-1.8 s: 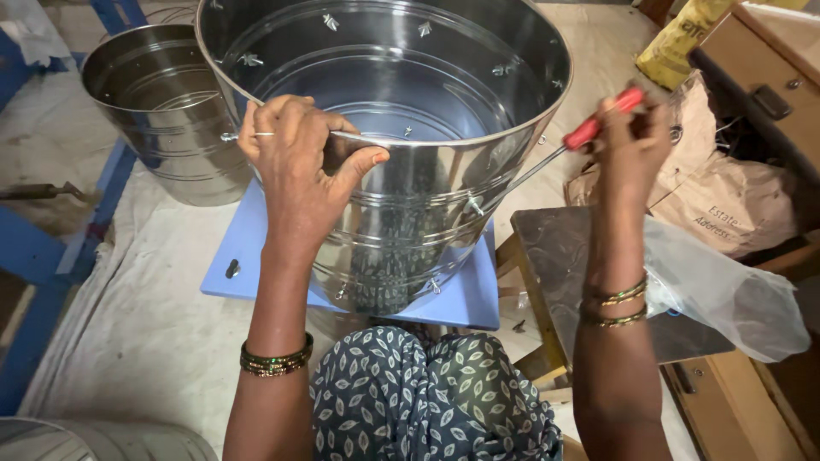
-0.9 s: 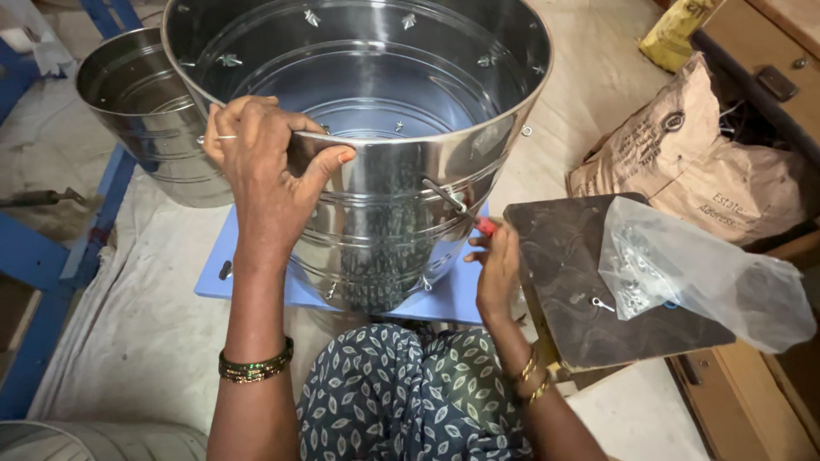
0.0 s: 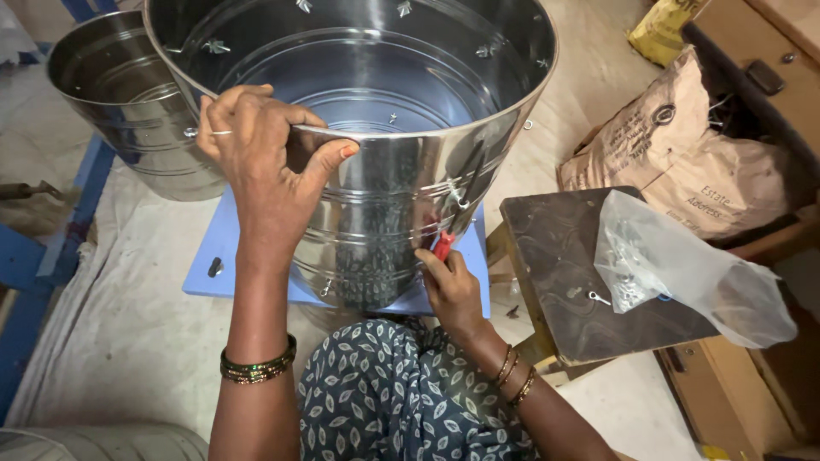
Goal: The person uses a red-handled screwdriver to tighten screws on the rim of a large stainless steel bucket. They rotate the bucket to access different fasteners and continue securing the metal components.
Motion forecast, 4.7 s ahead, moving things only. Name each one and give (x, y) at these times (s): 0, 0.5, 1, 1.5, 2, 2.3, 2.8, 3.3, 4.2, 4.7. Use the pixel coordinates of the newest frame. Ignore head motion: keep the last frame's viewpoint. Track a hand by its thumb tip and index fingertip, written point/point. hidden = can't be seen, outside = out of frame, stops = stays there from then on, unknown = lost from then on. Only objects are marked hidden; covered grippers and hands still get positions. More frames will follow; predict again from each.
large stainless steel bucket with eye bolts: (359, 134) (354, 134) (349, 142) (363, 142) (373, 140) (375, 137) (371, 140) (376, 139) (368, 121) (368, 129)
red-handled screwdriver: (447, 236) (425, 229) (505, 158) (537, 151) (545, 148) (498, 215) (460, 249) (433, 260) (438, 308) (445, 302)
left hand: (365, 151)/(314, 127) (371, 150)/(322, 125) (366, 157)/(319, 131) (372, 159)/(323, 131) (367, 154)/(315, 130) (371, 157)/(319, 132) (373, 156)/(319, 133) (376, 156)/(323, 133) (559, 97)/(540, 85) (540, 98)/(542, 101)
right hand: (423, 273)/(419, 251) (382, 264)/(369, 241) (516, 107)/(546, 80) (575, 104)/(593, 86) (589, 104)/(603, 93) (523, 200)/(505, 211) (460, 268)/(449, 257) (423, 280)/(410, 277) (431, 333)/(423, 334) (438, 329)/(427, 334)

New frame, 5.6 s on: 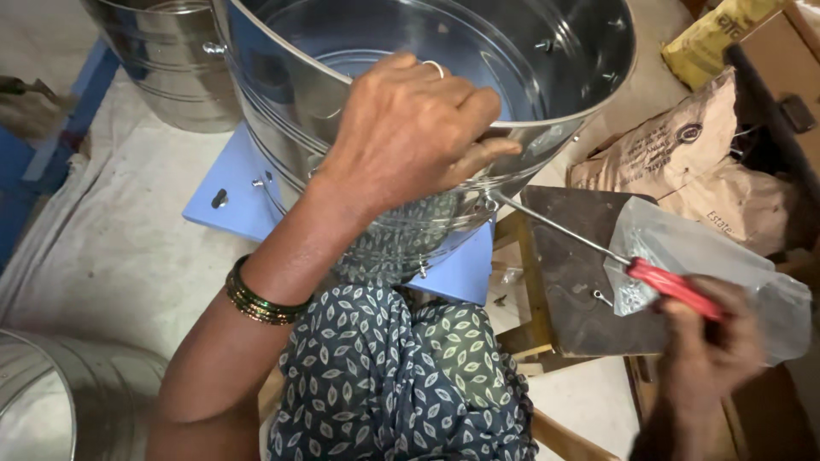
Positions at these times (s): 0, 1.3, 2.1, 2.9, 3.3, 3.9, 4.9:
large stainless steel bucket with eye bolts: (416, 115) (382, 106) (399, 90) (409, 100) (419, 112) (410, 105) (407, 81)
red-handled screwdriver: (628, 264) (561, 188) (498, 166) (555, 237) (486, 260) (397, 271) (416, 241)
left hand: (512, 151)/(466, 121) (514, 135)/(467, 117) (480, 124)/(414, 104) (423, 129)/(355, 111) (423, 128)/(355, 109) (426, 132)/(363, 110) (434, 136)/(372, 117)
right hand: (672, 298)/(686, 290) (611, 190)/(632, 153) (526, 189)/(541, 85) (587, 240)/(581, 234) (495, 278)/(474, 268) (364, 294)/(331, 298) (386, 257)/(340, 252)

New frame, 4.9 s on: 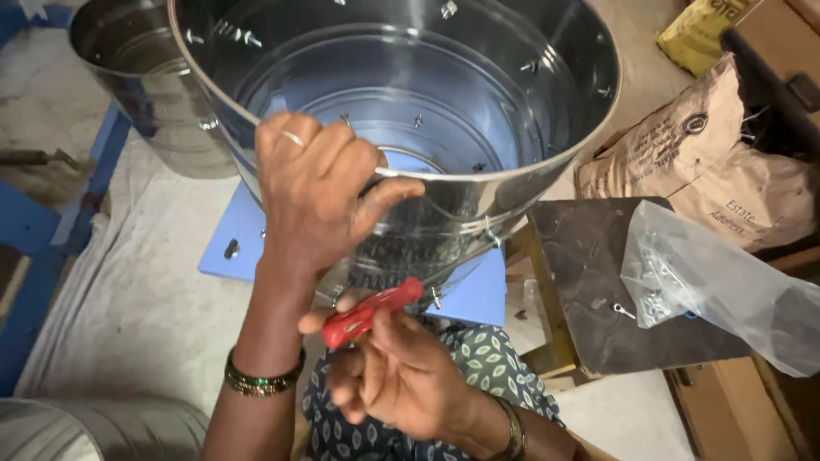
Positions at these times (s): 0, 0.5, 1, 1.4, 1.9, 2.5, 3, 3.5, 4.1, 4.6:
large stainless steel bucket with eye bolts: (395, 138) (409, 102) (412, 119) (412, 126) (397, 108) (402, 98) (389, 134) (397, 137) (397, 116) (396, 121)
red-handled screwdriver: (419, 287) (451, 205) (455, 200) (486, 187) (522, 173) (566, 155) (555, 163) (747, 182) (585, 230) (568, 215)
left hand: (426, 186)/(365, 174) (422, 171)/(379, 177) (441, 187)/(370, 173) (429, 193)/(373, 163) (397, 214)/(371, 173) (430, 229)/(370, 178) (435, 192)/(359, 175) (425, 190)/(350, 174) (417, 188)/(340, 175) (420, 193)/(340, 180)
right hand: (392, 305)/(346, 306) (466, 196)/(428, 173) (478, 203)/(409, 218) (367, 207)/(363, 165) (410, 203)/(409, 190) (600, 74)/(560, 58) (605, 68)/(591, 84) (763, 69)/(732, 65) (548, 143)/(546, 141) (546, 132)/(545, 155)

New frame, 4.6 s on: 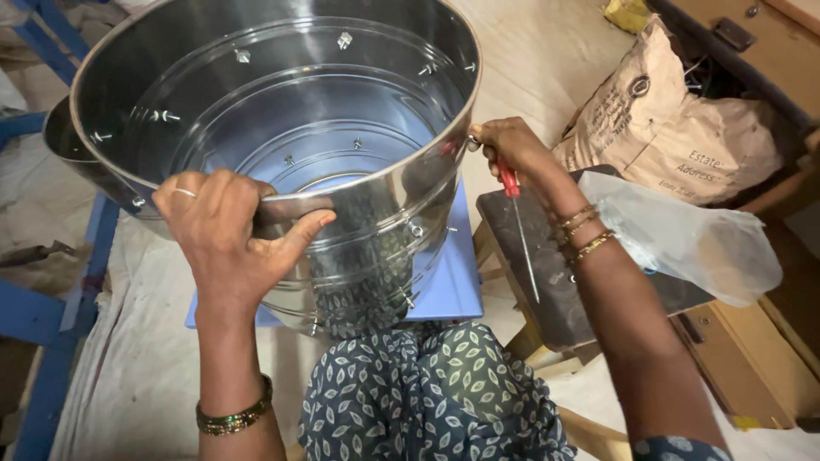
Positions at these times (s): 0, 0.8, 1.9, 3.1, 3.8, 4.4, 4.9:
large stainless steel bucket with eye bolts: (297, 156) (305, 170) (313, 159) (303, 165) (307, 179) (328, 178) (318, 192)
red-handled screwdriver: (515, 200) (513, 231) (461, 304) (505, 238) (566, 215) (556, 265) (537, 296)
left hand: (336, 214)/(259, 218) (363, 213)/(321, 178) (283, 165)/(291, 182) (392, 167)/(360, 182) (383, 177)/(350, 182) (385, 178)/(353, 176) (241, 161)/(218, 140)
right hand: (475, 128)/(480, 149) (478, 150)/(481, 175) (430, 211)/(427, 236) (485, 146)/(482, 175) (597, 178)/(598, 173) (538, 311)/(521, 293) (525, 275)/(514, 254)

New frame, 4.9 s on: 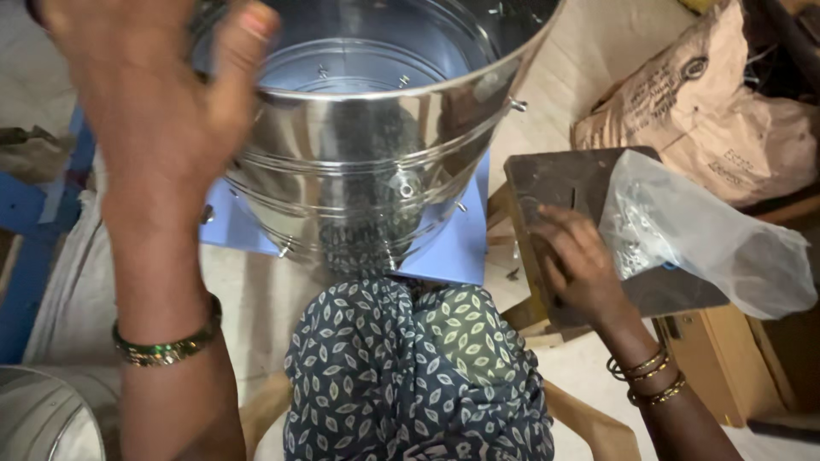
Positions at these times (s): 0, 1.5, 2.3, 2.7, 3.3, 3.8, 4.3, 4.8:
large stainless steel bucket with eye bolts: (340, 115) (381, 97) (334, 121) (331, 132) (343, 112) (341, 127) (313, 146) (326, 148)
red-handled screwdriver: (573, 211) (573, 211) (573, 211) (573, 211) (573, 211) (573, 211) (573, 211) (556, 255)
left hand: (252, 57)/(225, 26) (274, 263)/(301, 245) outside/(64, 204) outside/(81, 144) (120, 81)/(116, 128) (143, 169)/(143, 172) (136, 275)/(168, 267) (144, 270)/(182, 274)
right hand: (541, 250)/(534, 226) outside (645, 59)/(616, 91) (600, 123)/(582, 127) (589, 145)/(569, 141) (580, 171)/(567, 184) (620, 232)/(616, 232) (556, 285)/(576, 270)

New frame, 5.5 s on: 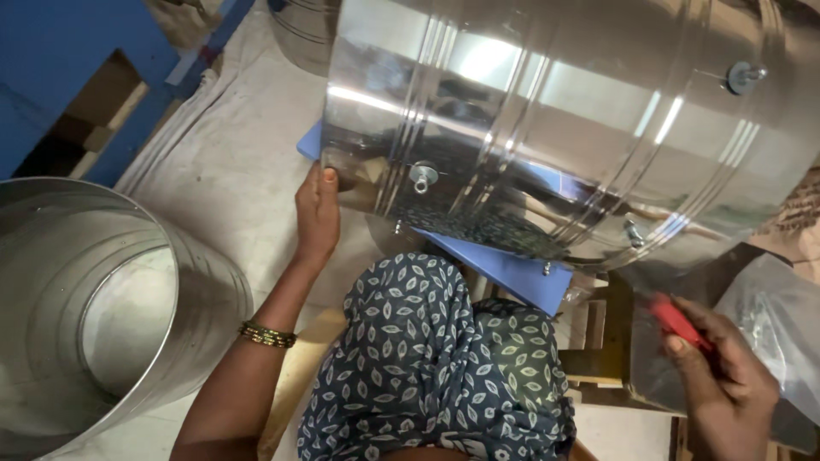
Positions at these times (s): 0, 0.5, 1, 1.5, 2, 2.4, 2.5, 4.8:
large stainless steel bucket with eye bolts: (557, 122) (529, 100) (496, 104) (496, 104) (496, 104) (561, 94) (570, 98) hidden
red-handled screwdriver: (653, 302) (576, 166) (471, 98) (399, 102) (459, 65) (720, 303) (691, 322) (527, 322)
left hand: (330, 167)/(344, 165) (334, 169)/(306, 148) (410, 221)/(412, 196) (411, 213)/(421, 189) (377, 204)/(385, 194) (321, 173)/(302, 144) (329, 167)/(317, 145) unknown
right hand: (677, 338)/(686, 309) (661, 165)/(651, 144) (544, 72)/outside (437, 83)/outside (548, 58)/outside (789, 241)/(790, 228) (761, 248)/(763, 238) (505, 330)/(499, 316)

